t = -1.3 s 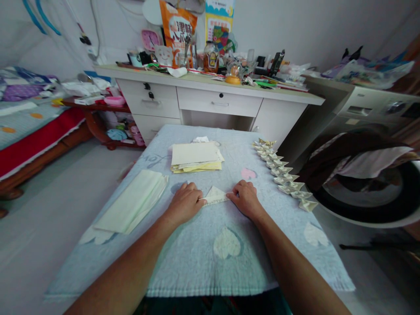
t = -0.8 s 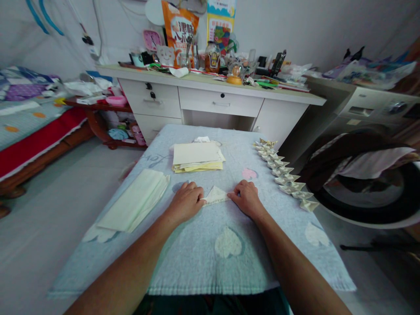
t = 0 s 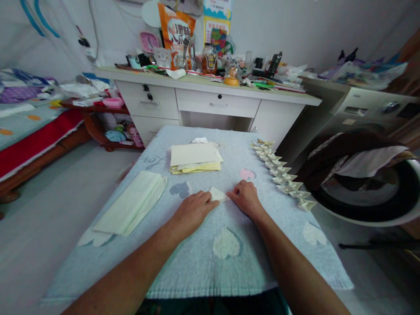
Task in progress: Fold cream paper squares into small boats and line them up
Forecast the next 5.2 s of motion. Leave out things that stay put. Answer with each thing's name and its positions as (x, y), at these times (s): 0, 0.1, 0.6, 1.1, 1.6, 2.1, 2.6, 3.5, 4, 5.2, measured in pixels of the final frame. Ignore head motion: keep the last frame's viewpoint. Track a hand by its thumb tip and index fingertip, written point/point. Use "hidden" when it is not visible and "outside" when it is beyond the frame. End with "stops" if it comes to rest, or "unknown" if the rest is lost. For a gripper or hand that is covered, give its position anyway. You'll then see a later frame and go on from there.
folded cream paper: (217, 195) (217, 195) (216, 195) (214, 196) (211, 196) (213, 197) (214, 197) (211, 194) (215, 186) (220, 189)
left hand: (212, 209)/(219, 207) (212, 210)/(219, 206) (212, 210)/(219, 207) (212, 203)/(212, 204) (203, 204)/(201, 202) (198, 207)/(200, 203) (199, 207)/(200, 204) (203, 203)/(201, 199) (200, 189)/(200, 184) (217, 201)/(215, 192)
right hand: (229, 193)/(233, 197) (229, 193)/(234, 197) (225, 196)/(221, 196) (218, 199)/(220, 199) (207, 202)/(219, 197) (229, 197)/(236, 185) (236, 193)/(232, 187) (218, 198)/(217, 198) (225, 192)/(223, 194) (218, 197)/(223, 199)

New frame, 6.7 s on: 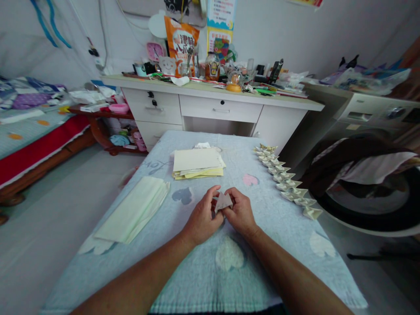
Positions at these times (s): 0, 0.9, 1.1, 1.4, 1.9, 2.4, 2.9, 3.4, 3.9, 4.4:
folded cream paper: (222, 202) (220, 209) (219, 209) (220, 211) (220, 215) (219, 218) (219, 218) (221, 202) (219, 200) (215, 198)
left hand: (221, 213)/(221, 189) (217, 211)/(220, 194) (212, 198)/(217, 190) (217, 203)/(215, 193) (220, 204)/(218, 199) (219, 203)/(215, 206) (218, 202)/(213, 206) (221, 204)/(216, 194) (222, 205)/(216, 190) (220, 205)/(212, 185)
right hand: (225, 207)/(224, 200) (228, 210)/(221, 200) (226, 213)/(219, 201) (221, 222)/(216, 199) (221, 203)/(225, 208) (221, 205)/(223, 211) (221, 205)/(223, 211) (226, 196)/(229, 203) (224, 200)/(227, 190) (222, 206)/(218, 205)

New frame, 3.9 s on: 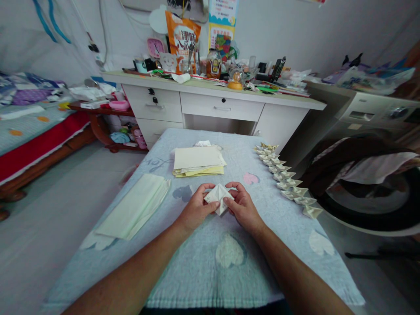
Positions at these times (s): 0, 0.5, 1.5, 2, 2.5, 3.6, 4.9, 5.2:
left hand: (222, 203)/(216, 188) (220, 203)/(212, 183) (219, 205)/(214, 185) (221, 205)/(215, 186) (219, 205)/(214, 185) (219, 200)/(212, 181) (210, 190)/(217, 194) (216, 197)/(219, 194)
right hand: (225, 198)/(227, 188) (222, 204)/(219, 203) (224, 207)/(220, 209) (225, 208)/(219, 209) (224, 208)/(217, 210) (221, 205)/(225, 186) (225, 200)/(221, 200) (223, 200)/(225, 195)

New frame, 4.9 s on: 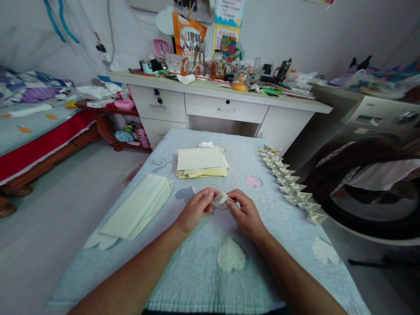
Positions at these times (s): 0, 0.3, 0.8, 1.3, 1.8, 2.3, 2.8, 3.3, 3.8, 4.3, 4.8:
folded cream paper: (221, 200) (221, 209) (218, 212) stops
left hand: (214, 193)/(220, 197) (219, 200)/(222, 196) (218, 204)/(218, 197) (218, 203)/(218, 196) (216, 202)/(218, 195) (216, 203)/(216, 191) (214, 201)/(215, 189) (213, 203)/(216, 190) (215, 199)/(217, 194) (220, 208)/(222, 209) (219, 204)/(218, 205)
right hand: (228, 203)/(224, 202) (226, 203)/(228, 198) (219, 213)/(223, 205) (222, 205)/(223, 209) (222, 207)/(222, 210) (223, 212)/(217, 205) (222, 212)/(217, 206) (222, 203)/(223, 214) (221, 208)/(222, 214) stops

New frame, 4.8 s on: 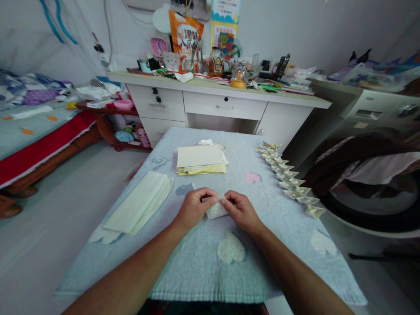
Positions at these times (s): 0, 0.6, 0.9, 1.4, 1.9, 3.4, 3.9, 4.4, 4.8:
folded cream paper: (217, 208) (212, 205) (214, 206) (219, 205) (225, 207) (222, 201) stops
left hand: (218, 199)/(218, 200) (214, 192)/(214, 196) (212, 190)/(211, 195) (216, 195)/(213, 198) (218, 205)/(214, 207) (217, 201)/(222, 192) (214, 204)/(215, 196) (218, 206)/(223, 205) (217, 208)/(222, 205)
right hand: (222, 201)/(224, 206) (220, 205)/(223, 211) (221, 203)/(225, 209) (226, 196)/(228, 202) (228, 195)/(230, 199) (227, 196)/(230, 192) (226, 203)/(223, 195) (226, 204)/(218, 194) (225, 204)/(219, 192)

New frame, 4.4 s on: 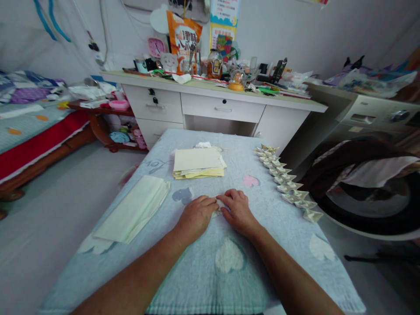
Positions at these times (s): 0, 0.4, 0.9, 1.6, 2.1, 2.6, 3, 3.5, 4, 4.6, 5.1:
left hand: (216, 211)/(221, 210) (215, 213)/(220, 210) (212, 212)/(219, 203) (212, 212)/(220, 203) (211, 212)/(219, 205) (212, 213)/(213, 205) (212, 213)/(214, 207) (212, 213)/(215, 209) (211, 215)/(216, 209) stops
right hand: (224, 209)/(216, 198) (223, 209)/(217, 196) (222, 206)/(225, 189) (220, 199)/(226, 192) (218, 195)/(227, 189) (218, 191)/(227, 188) (215, 192)/(226, 186) (218, 201)/(228, 184) (220, 198)/(229, 184) (220, 198)/(228, 184) (217, 216)/(214, 199)

